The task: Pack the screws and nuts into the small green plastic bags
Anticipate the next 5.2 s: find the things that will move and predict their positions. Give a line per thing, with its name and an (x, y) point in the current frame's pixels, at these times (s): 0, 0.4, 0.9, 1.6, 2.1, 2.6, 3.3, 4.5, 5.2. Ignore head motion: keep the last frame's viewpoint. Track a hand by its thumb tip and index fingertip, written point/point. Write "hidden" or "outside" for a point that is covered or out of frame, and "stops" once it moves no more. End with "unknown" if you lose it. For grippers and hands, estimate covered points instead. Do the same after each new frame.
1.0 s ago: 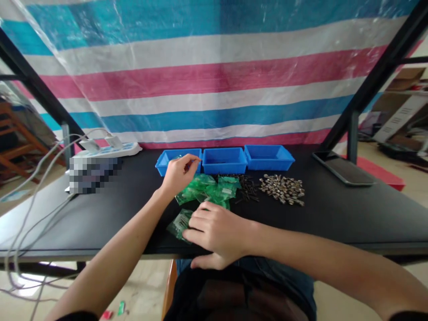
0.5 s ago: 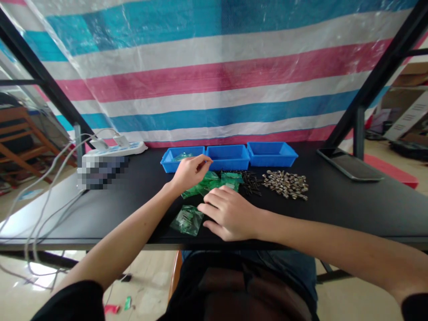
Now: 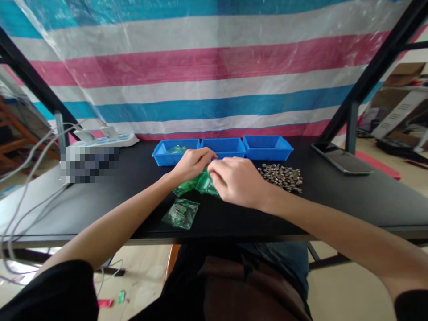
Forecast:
small green plastic bag: (181, 213) (181, 213) (181, 213) (181, 213) (181, 213) (182, 217) (182, 222) (220, 208) (220, 208)
small green plastic bag: (209, 181) (218, 152) (212, 156) (199, 162) (218, 147) (204, 199) stops
small green plastic bag: hidden hidden hidden hidden hidden (203, 166) (207, 165) (213, 159) (206, 146)
left hand: (212, 151)/(215, 159) (218, 154)/(211, 159) (206, 187)/(197, 180) (195, 150)/(193, 153) (184, 199)/(185, 186) (192, 197)/(193, 186) (178, 251)/(182, 225) (210, 161)/(209, 155) (197, 146)/(197, 148)
right hand: (213, 172)/(212, 175) (219, 144)/(220, 143) (221, 160)/(216, 158) (215, 160)/(207, 152) (220, 154)/(220, 153) (212, 168)/(207, 164) (213, 167)/(209, 163) (218, 163)/(212, 156) (216, 160)/(214, 149)

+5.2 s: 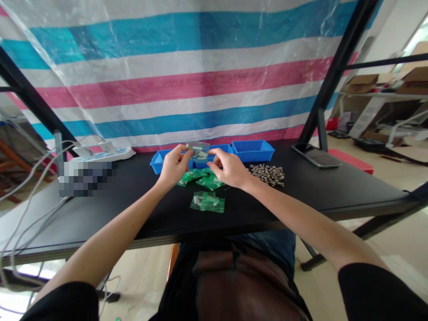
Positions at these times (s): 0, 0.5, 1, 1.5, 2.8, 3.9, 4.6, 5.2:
small green plastic bag: (199, 152) (204, 157) (203, 163) (203, 165) (182, 151) (181, 149) (172, 159) (172, 159)
small green plastic bag: (185, 179) (185, 179) (175, 178) (162, 193) stops
small green plastic bag: hidden (191, 176) (191, 176) (190, 173) (178, 198) stops
small green plastic bag: hidden hidden hidden hidden (197, 176) (193, 180) (200, 166) (199, 166)
left hand: (191, 152)/(191, 154) (182, 174)/(179, 174) (179, 169)/(182, 167) (189, 165)/(191, 162) (178, 154)/(175, 161) (174, 151)/(173, 157) (193, 165)/(194, 163) (190, 158)/(202, 173)
right hand: (209, 163)/(206, 154) (211, 159)/(210, 158) (209, 161)/(208, 161) (209, 162)/(208, 162) (200, 186)/(200, 168) (198, 172)/(201, 173) (204, 165)/(202, 164) (209, 160)/(206, 160)

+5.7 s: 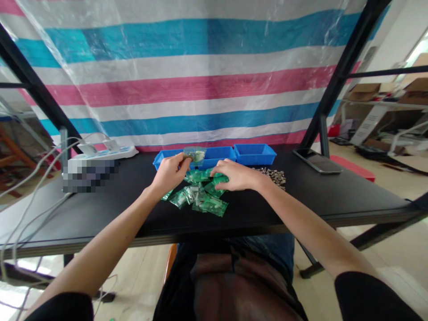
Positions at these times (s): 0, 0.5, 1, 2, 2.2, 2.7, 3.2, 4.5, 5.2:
small green plastic bag: hidden (218, 173) (216, 171) (204, 170) (202, 172) (205, 161) (206, 166) (206, 164) hidden
left hand: (191, 160)/(189, 168) (192, 161)/(190, 169) (191, 160)/(190, 167) (195, 166)/(197, 172) (192, 165)/(203, 162) (193, 163)/(199, 152) (199, 168)/(202, 161) (202, 168)/(199, 169) (183, 150)/(189, 161)
right hand: (216, 187)/(211, 178) (218, 167)/(216, 170) (217, 160)/(215, 162) (212, 155)/(211, 175) (205, 161)/(210, 175) (210, 162)/(212, 162) (209, 165)/(210, 163) (208, 165)/(209, 157) (197, 195)/(196, 183)

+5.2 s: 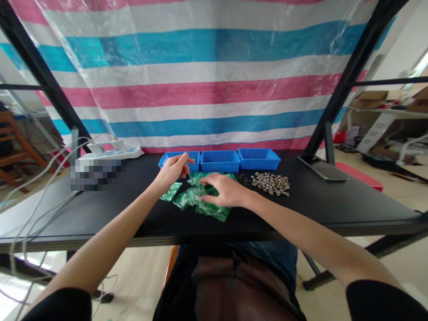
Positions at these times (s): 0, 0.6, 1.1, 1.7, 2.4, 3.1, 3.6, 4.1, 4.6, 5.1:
small green plastic bag: (199, 192) (200, 193) (204, 181) (207, 177) (207, 177) (208, 173) (209, 171) (207, 170) (210, 167) (201, 172)
left hand: (188, 152)/(193, 164) (194, 162)/(195, 168) (198, 164)/(199, 170) (201, 173)/(199, 178) (203, 173)/(202, 176) (208, 175)/(206, 175) (207, 170)/(209, 166) (204, 165)/(205, 162) (207, 168)/(206, 168) (198, 169)/(206, 165)
right hand: (200, 198)/(199, 185) (208, 195)/(208, 196) (214, 180)/(214, 183) (213, 176)/(213, 169) (212, 173)/(215, 173) (209, 174)/(212, 176) (210, 172)/(212, 173) (211, 169)/(213, 171) (215, 165)/(217, 167) (212, 177)/(208, 178)

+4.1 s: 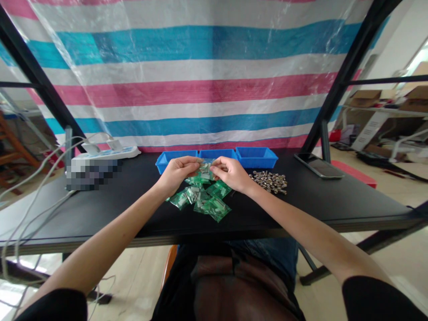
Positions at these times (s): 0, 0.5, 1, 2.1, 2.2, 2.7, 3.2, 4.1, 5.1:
small green plastic bag: (205, 169) (208, 166) (199, 171) (204, 176) (204, 176) (206, 172) (208, 171) (206, 165) (164, 142)
left hand: (202, 164)/(203, 161) (205, 167)/(204, 167) (196, 168)/(205, 164) (205, 169)/(208, 164) (205, 169)/(207, 165) (204, 167)/(200, 175) (209, 174)/(207, 175) (205, 172)/(201, 172) (161, 148)/(162, 147)
right hand: (210, 168)/(212, 169) (213, 164)/(215, 166) (210, 176)/(206, 177) (209, 180)/(213, 182) (208, 182)/(213, 182) (209, 172)/(212, 176) (208, 172)/(211, 174) (210, 166)/(212, 171) (219, 160)/(218, 161)

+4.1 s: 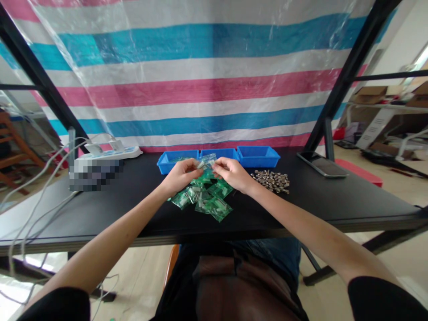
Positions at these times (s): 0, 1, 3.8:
small green plastic bag: (207, 164) (165, 141) hidden
left hand: (207, 172)/(202, 172) (161, 147)/(163, 147) (149, 161)/(155, 160)
right hand: (211, 165)/(213, 170) (220, 159)/(219, 161) unknown

